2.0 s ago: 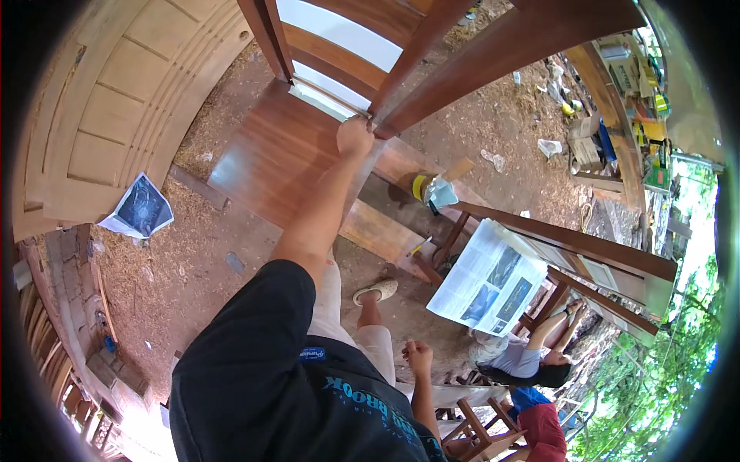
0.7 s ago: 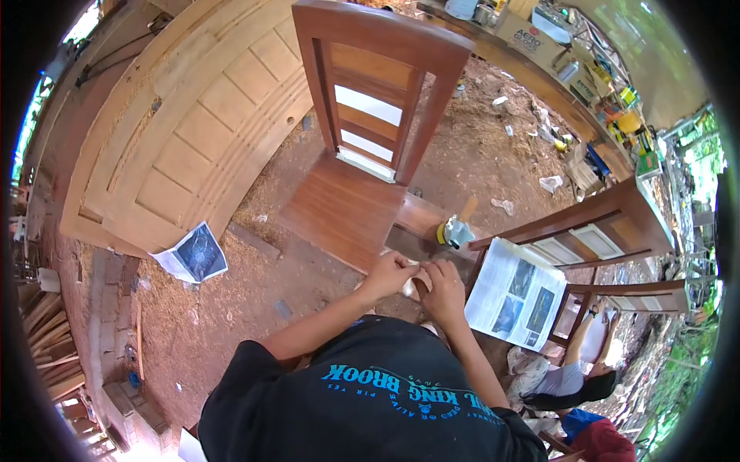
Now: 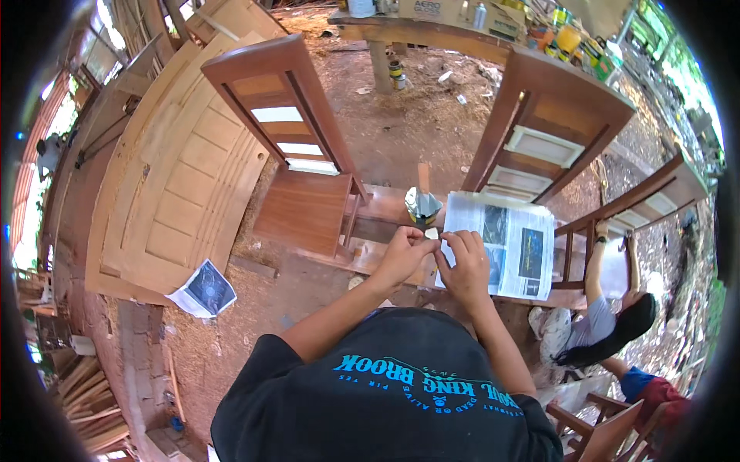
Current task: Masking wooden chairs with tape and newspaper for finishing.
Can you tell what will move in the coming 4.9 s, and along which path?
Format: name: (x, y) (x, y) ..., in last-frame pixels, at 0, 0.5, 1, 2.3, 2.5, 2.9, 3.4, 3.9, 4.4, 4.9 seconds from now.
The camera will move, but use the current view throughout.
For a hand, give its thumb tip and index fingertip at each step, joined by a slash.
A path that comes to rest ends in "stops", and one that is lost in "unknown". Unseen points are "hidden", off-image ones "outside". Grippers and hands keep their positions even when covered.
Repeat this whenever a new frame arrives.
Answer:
long masking tape strip: (432, 234) (474, 246) (487, 237) (583, 211) (579, 203) (567, 191) (557, 179) (538, 167) (529, 183) (537, 189)
left hand: (437, 238)/(423, 230) (476, 263)/(458, 222) (464, 255)/(467, 246) (553, 207)/(547, 203) (551, 200)/(544, 196) (540, 179)/(536, 175) (527, 165)/(523, 163) (509, 155)/(503, 153) (511, 165)/(512, 161) (543, 203)/(551, 193)
right hand: (441, 246)/(447, 236) (489, 246)/(494, 243) (524, 233)/(529, 233) (614, 217)/(612, 214) (605, 209)/(605, 205) (594, 198)/(594, 193) (587, 188)/(586, 188) (567, 175)/(567, 175) (549, 203)/(547, 203) (545, 208)/(549, 195)

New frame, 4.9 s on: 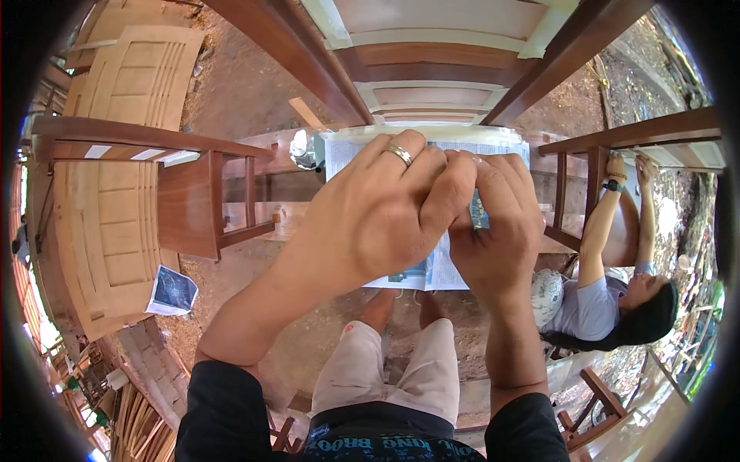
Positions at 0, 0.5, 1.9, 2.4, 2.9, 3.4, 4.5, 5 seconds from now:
long masking tape strip: (436, 130) (442, 170) (429, 49) (431, 37) (432, 35) (432, 35) (437, 34) (431, 34)
left hand: (433, 192)/(458, 159) (419, 174)/(403, 95) (327, 55)/(316, 53) (336, 41)/(327, 45) (339, 40)/(328, 47) (335, 37)/(328, 46) (332, 38)/(321, 49) (328, 42)/(319, 48)
right hand: (457, 192)/(460, 155) (495, 165)/(505, 160) (525, 57)/(529, 55) (526, 51)/(532, 52) (528, 48)/(536, 50) (527, 44)/(535, 46) (527, 48)/(529, 53) (528, 45)/(529, 47)

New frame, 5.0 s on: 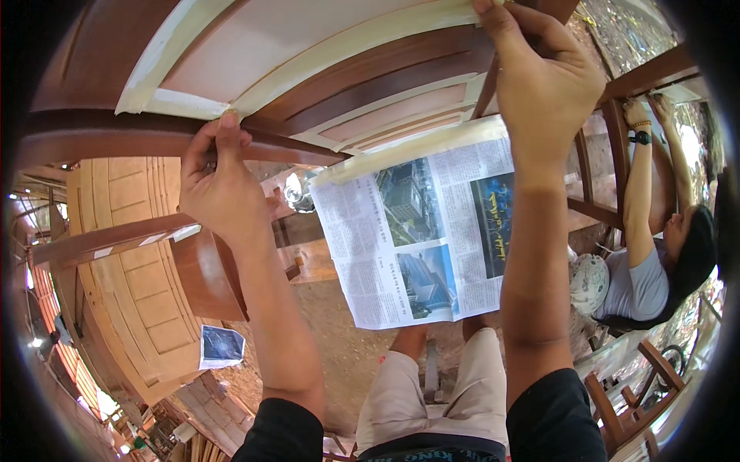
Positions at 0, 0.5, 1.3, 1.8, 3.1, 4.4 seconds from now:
long masking tape strip: (341, 46) (338, 52) (339, 48) (340, 47) (306, 112) (346, 58)
left hand: (232, 111)/(230, 119) (239, 107)/(238, 114) (241, 102)/(241, 112) (240, 102)/(236, 114) (250, 173)/(259, 195) (382, 404)/(379, 399)
right hand: (491, 4)/(494, 6) (495, 4)/(515, 9) (496, 8)/(521, 12) (491, 8)/(523, 19) (436, 32)/(416, 75) (416, 27)/(444, 47)

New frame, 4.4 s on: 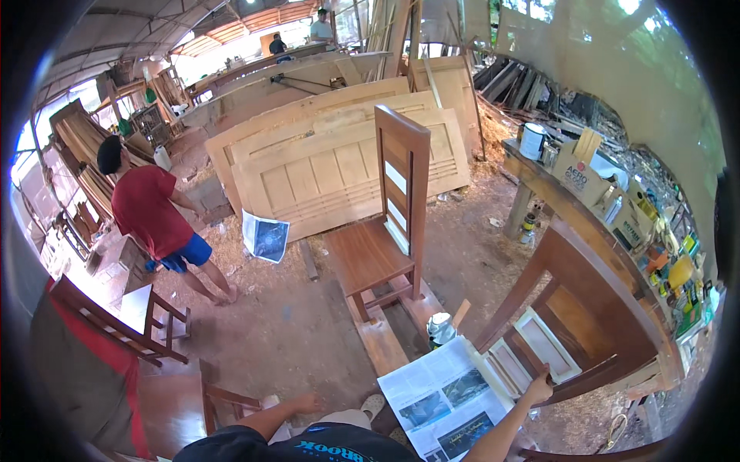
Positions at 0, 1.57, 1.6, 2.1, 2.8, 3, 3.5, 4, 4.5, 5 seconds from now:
short masking tape strip: hidden hidden hidden hidden (386, 225) (384, 224) (380, 223) (375, 221) (358, 204) (330, 288)
left hand: (325, 406)/(319, 403) (288, 369)/(287, 370) (284, 363)/(283, 364) (308, 294)/(305, 295) (388, 226)/(387, 225) (387, 227)/(385, 228) (380, 232)/(385, 228) (374, 220)/(375, 221) (351, 197)/(361, 200) (327, 269)/(339, 291)
right hand: (546, 359)/(542, 370) (431, 433)/(430, 436) (432, 423)/(427, 429) (384, 416)/(380, 424) (294, 364)/(290, 370) (290, 352)/(286, 360) (291, 349)/(287, 355) (290, 346)/(285, 350) (311, 332)/(312, 338) (312, 297)/(342, 303)

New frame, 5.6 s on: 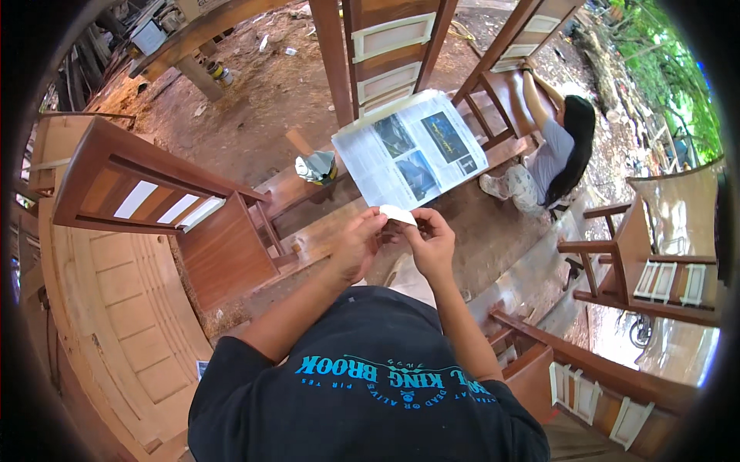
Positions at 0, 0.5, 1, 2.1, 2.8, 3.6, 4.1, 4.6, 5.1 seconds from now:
short masking tape strip: (398, 215) (415, 167) (395, 129) (356, 106) stops
left hand: (380, 212)/(396, 207) (392, 166)/(394, 158) (379, 132)/(380, 133) (357, 109)/(351, 111) stops
right hand: (404, 220)/(409, 210) (431, 163)/(431, 161) (401, 119)/(404, 117) (360, 101)/(359, 96) stops

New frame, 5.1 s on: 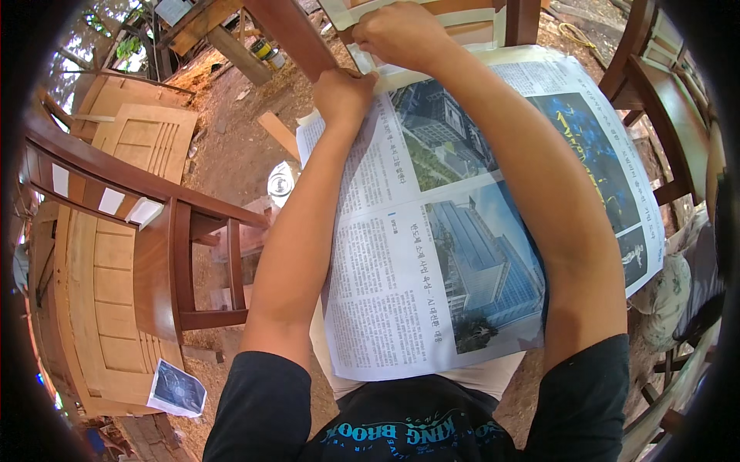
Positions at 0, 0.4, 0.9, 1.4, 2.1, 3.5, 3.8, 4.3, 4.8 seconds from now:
short masking tape strip: (363, 60) (363, 60) (364, 59) (364, 58) (365, 54) (375, 46) hidden hidden hidden
left hand: (374, 74)/(362, 80) (375, 75)/(363, 80) (375, 75)/(364, 80) (374, 73)/(359, 82) (371, 59)/(360, 67) (379, 49)/(367, 62) (369, 48)/(365, 55) (368, 61)/(364, 66) (252, 412)/(252, 409)
right hand: (373, 38)/(359, 40) (375, 37)/(366, 40) (372, 39)/(366, 40) (371, 41)/(371, 29) (367, 36)/(369, 33) (374, 31)/(382, 29) (363, 31)/(369, 29) (324, 42)/(332, 41) (480, 328)/(496, 318)

